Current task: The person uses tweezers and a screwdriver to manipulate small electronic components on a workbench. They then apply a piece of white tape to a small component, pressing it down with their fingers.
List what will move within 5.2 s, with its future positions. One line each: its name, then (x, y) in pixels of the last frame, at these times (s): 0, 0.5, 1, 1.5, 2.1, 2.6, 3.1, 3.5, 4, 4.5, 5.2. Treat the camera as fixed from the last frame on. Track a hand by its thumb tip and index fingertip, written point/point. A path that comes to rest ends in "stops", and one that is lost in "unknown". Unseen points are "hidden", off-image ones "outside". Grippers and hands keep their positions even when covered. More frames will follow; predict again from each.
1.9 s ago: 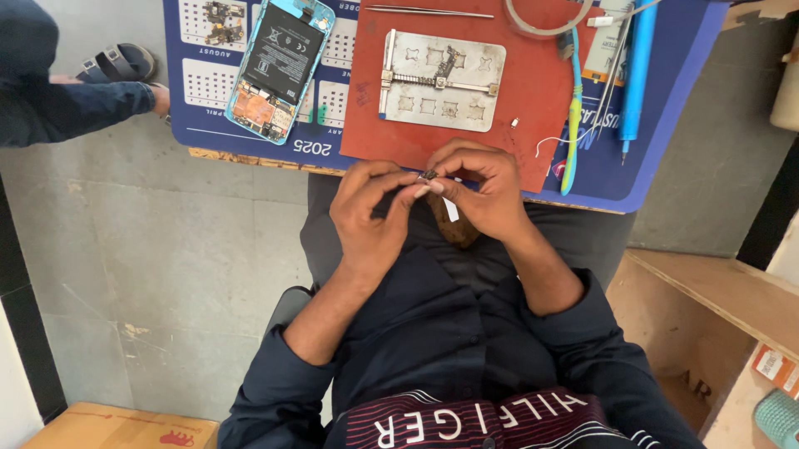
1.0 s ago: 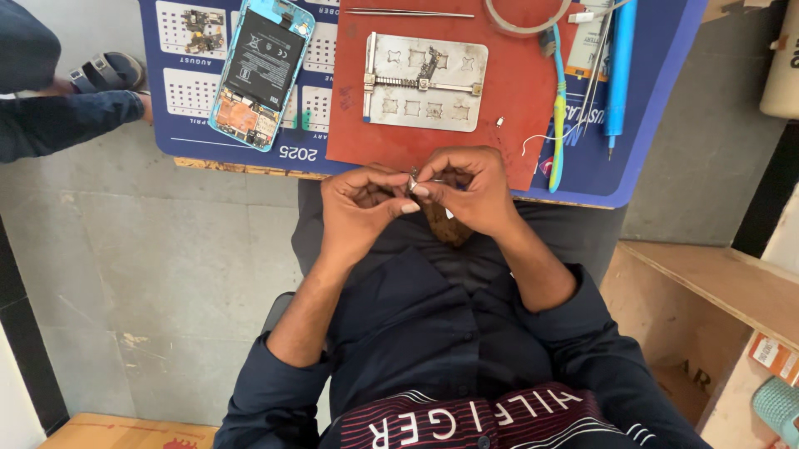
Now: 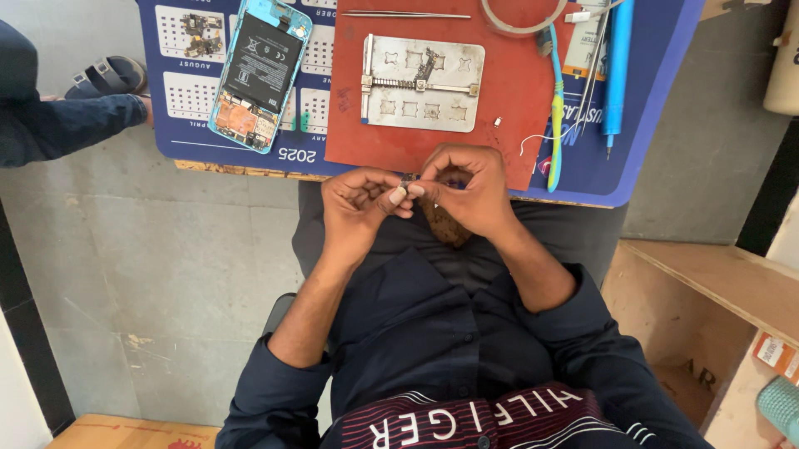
small circuit board: (408, 183) (402, 192) (407, 191) (403, 183) (381, 170) (394, 181) (408, 181) (401, 187) (404, 181) stops
white tape strip: (436, 203) (430, 214) (440, 184) (434, 178) (412, 167) (412, 169) (454, 224) (455, 228) (455, 232) (438, 213) (428, 217)
left hand: (402, 187)/(403, 181) (398, 185)/(395, 195) (404, 188)/(407, 187) (402, 193)/(407, 189) (380, 176)/(386, 176) (390, 185)/(390, 187) (403, 186)/(406, 185) (396, 181)/(393, 183) (396, 179)/(393, 178) (397, 181)/(396, 173) (405, 182)/(403, 181)
right hand: (415, 185)/(424, 184) (407, 200)/(415, 196) (413, 195)/(421, 188) (417, 188)/(416, 178) (430, 169)/(435, 166) (415, 195)/(411, 145) (414, 187)/(421, 178) (407, 192)/(414, 181) (412, 187)/(416, 178) (411, 184)/(414, 174) (412, 183)/(421, 175)

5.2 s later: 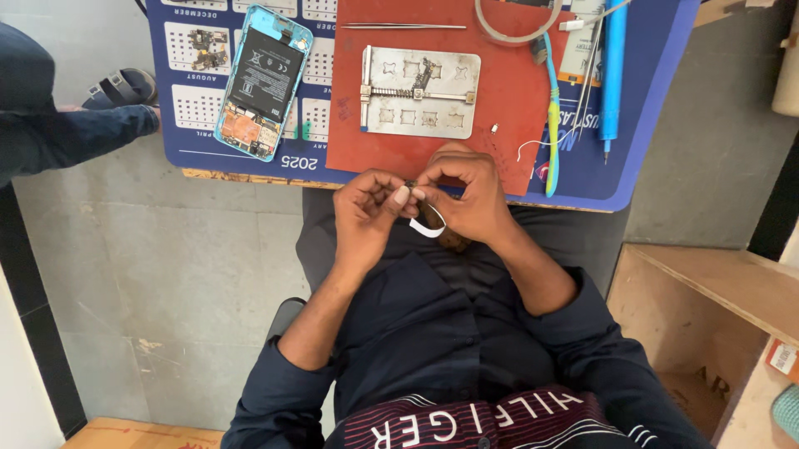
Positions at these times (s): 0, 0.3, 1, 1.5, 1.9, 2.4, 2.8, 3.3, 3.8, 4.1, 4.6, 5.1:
small circuit board: (409, 187) (401, 194) (405, 178) (400, 180) (390, 180) (405, 187) (411, 190) (386, 179) (398, 170) (406, 172) (410, 177) (397, 178)
white tape strip: (429, 226) (434, 237) (438, 223) (436, 229) (411, 173) (425, 209) (427, 212) (435, 197) (433, 184) (445, 182) stops
left hand: (407, 190)/(405, 189) (396, 183)/(400, 195) (398, 190)/(402, 177) (386, 180)/(388, 175) (380, 182)/(382, 177) (394, 185)/(396, 182) (406, 187)/(402, 182) (379, 169)/(381, 169) (395, 176)/(397, 155) (403, 186)/(405, 155) (412, 190)/(412, 160) (393, 178)/(396, 167)
right hand: (414, 192)/(422, 184) (406, 204)/(416, 195) (420, 186)/(420, 177) (414, 190)/(424, 190) (417, 187)/(422, 140) (415, 191)/(420, 187) (416, 195)/(420, 189) (423, 182)/(418, 174) (423, 179)/(420, 140) (420, 176)/(420, 149) stops

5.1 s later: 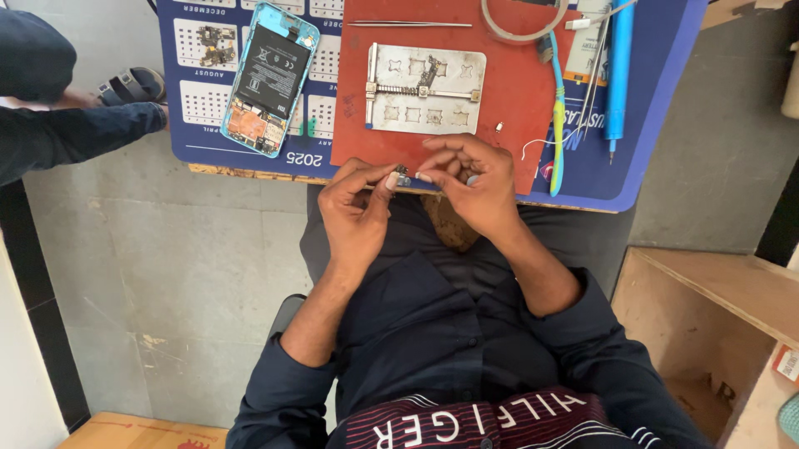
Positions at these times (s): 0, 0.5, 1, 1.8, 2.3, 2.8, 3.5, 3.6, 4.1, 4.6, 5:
small circuit board: (399, 177) (404, 181) (403, 188) (406, 184) (408, 186) (407, 185) (413, 174) (412, 180) (402, 187) (409, 187) (419, 180)
white tape strip: (443, 178) (439, 210) (440, 213) (439, 213) (439, 212) (436, 215) (438, 213) (435, 215) (503, 113) (508, 119) (508, 119)
left hand: (395, 177)/(398, 166) (398, 181)/(399, 179) (400, 184)/(401, 191) (400, 183)/(397, 181) (400, 183)/(397, 184) (403, 182)/(399, 187) (405, 180)/(402, 173) (401, 181)/(401, 177) (399, 181)/(396, 191) (402, 197)/(400, 196) (390, 202)/(393, 199)
right hand: (425, 171)/(427, 146) (409, 190)/(412, 181) (412, 194)/(415, 189) (411, 193)/(413, 184) (422, 183)/(418, 179) (415, 183)/(422, 186) (422, 175)/(420, 179) (418, 178)/(418, 182) (512, 112)/(504, 89) (417, 181)/(411, 168) (419, 165)/(414, 156)

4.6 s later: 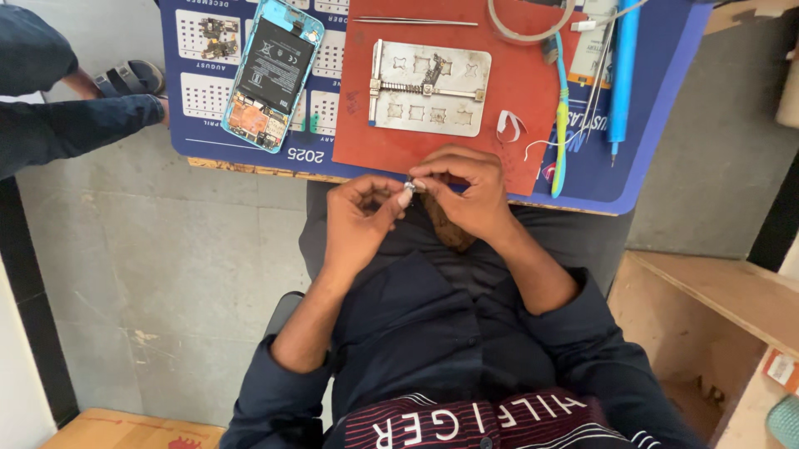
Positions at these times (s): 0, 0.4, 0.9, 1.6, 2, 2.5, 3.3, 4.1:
small circuit board: (411, 187) (420, 181) (416, 170) (398, 196) (392, 200) (394, 190) stops
metal circuit board holder: (429, 87) (429, 87) (429, 87) (429, 87) (429, 87) (429, 87) (429, 87) (378, 138)
blue calendar desk mat: (322, 85) (322, 85) (322, 85) (322, 85) (317, 81) (315, 77) (307, 75) (306, 78)
left hand: (404, 197)/(401, 196) (391, 202)/(394, 199) (406, 197)/(406, 189) (391, 206)/(395, 209) (384, 210)/(387, 212) (387, 197)/(386, 199) (383, 193)/(383, 192) (386, 188)/(385, 186)
right hand: (419, 181)/(414, 169) (422, 165)/(417, 156) (431, 168)/(426, 139) (413, 193)/(407, 160) (434, 190)/(421, 172) (421, 176)/(423, 177) (414, 179)/(409, 166) (398, 148)/(386, 137)

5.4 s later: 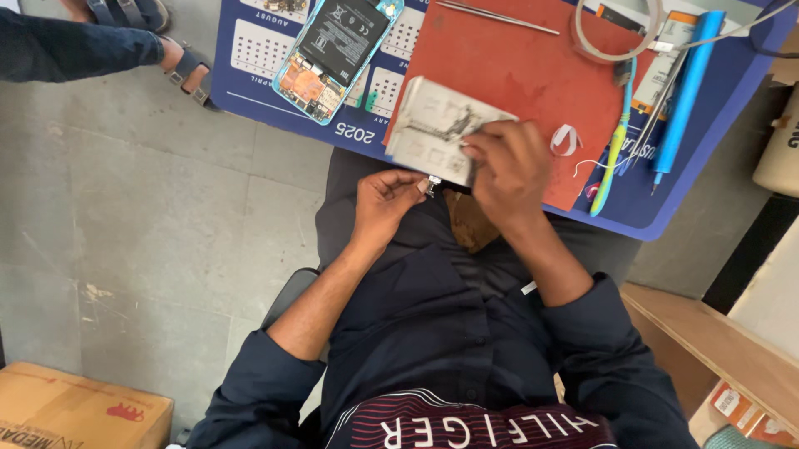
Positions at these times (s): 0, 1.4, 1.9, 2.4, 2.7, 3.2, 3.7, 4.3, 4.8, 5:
white tape strip: (564, 140) (564, 140) (564, 140) (569, 137) (573, 136) (584, 126) stops
tiny silver component: hidden hidden hidden hidden (558, 141) (558, 141) (562, 144) (485, 219) (473, 227) (476, 229)
left hand: (425, 182)/(429, 176) (429, 190)/(431, 180) (431, 194)/(431, 186) (429, 198)/(428, 183) (424, 196)/(422, 181) (422, 195)/(422, 180) (399, 180)/(381, 196) (458, 229)/(459, 213) (463, 237)/(466, 220) (465, 238)/(469, 221)
right hand: (468, 145)/(470, 136) (449, 155)/(459, 132) (455, 152)/(460, 136) (530, 141)/(515, 124) (590, 133)/(590, 126) (579, 140)/(582, 132) (561, 147)/(566, 138) (489, 219)/(496, 209) (476, 227)/(481, 218) (479, 226)/(484, 217)

